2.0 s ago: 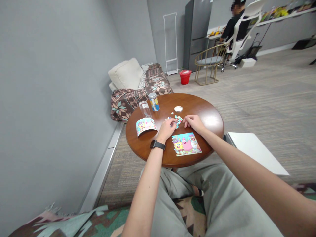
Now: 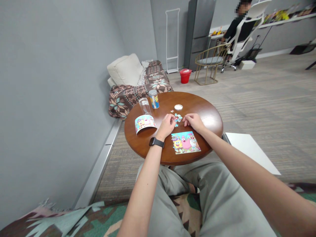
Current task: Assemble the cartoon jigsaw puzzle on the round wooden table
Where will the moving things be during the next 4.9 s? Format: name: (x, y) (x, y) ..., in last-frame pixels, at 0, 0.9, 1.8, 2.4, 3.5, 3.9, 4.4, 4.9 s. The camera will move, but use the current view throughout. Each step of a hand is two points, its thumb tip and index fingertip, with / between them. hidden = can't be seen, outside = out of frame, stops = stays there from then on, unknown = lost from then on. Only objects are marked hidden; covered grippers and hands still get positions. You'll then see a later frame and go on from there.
small blue jigsaw piece: hidden hidden hidden hidden (170, 123) (171, 139) stops
left hand: (173, 121)/(175, 121) (173, 121)/(177, 120) (171, 120)/(175, 120) (172, 119)/(176, 120) (170, 121)/(174, 120) (170, 136)/(173, 136) stops

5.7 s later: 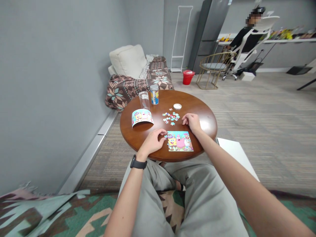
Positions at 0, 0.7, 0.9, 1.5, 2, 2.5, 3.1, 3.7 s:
left hand: (164, 138)/(167, 135) (164, 139)/(168, 135) (164, 139)/(167, 135) (167, 139)/(166, 135) (168, 138)/(169, 137) (168, 139)/(169, 136) (162, 116)/(166, 114) (164, 118)/(166, 116)

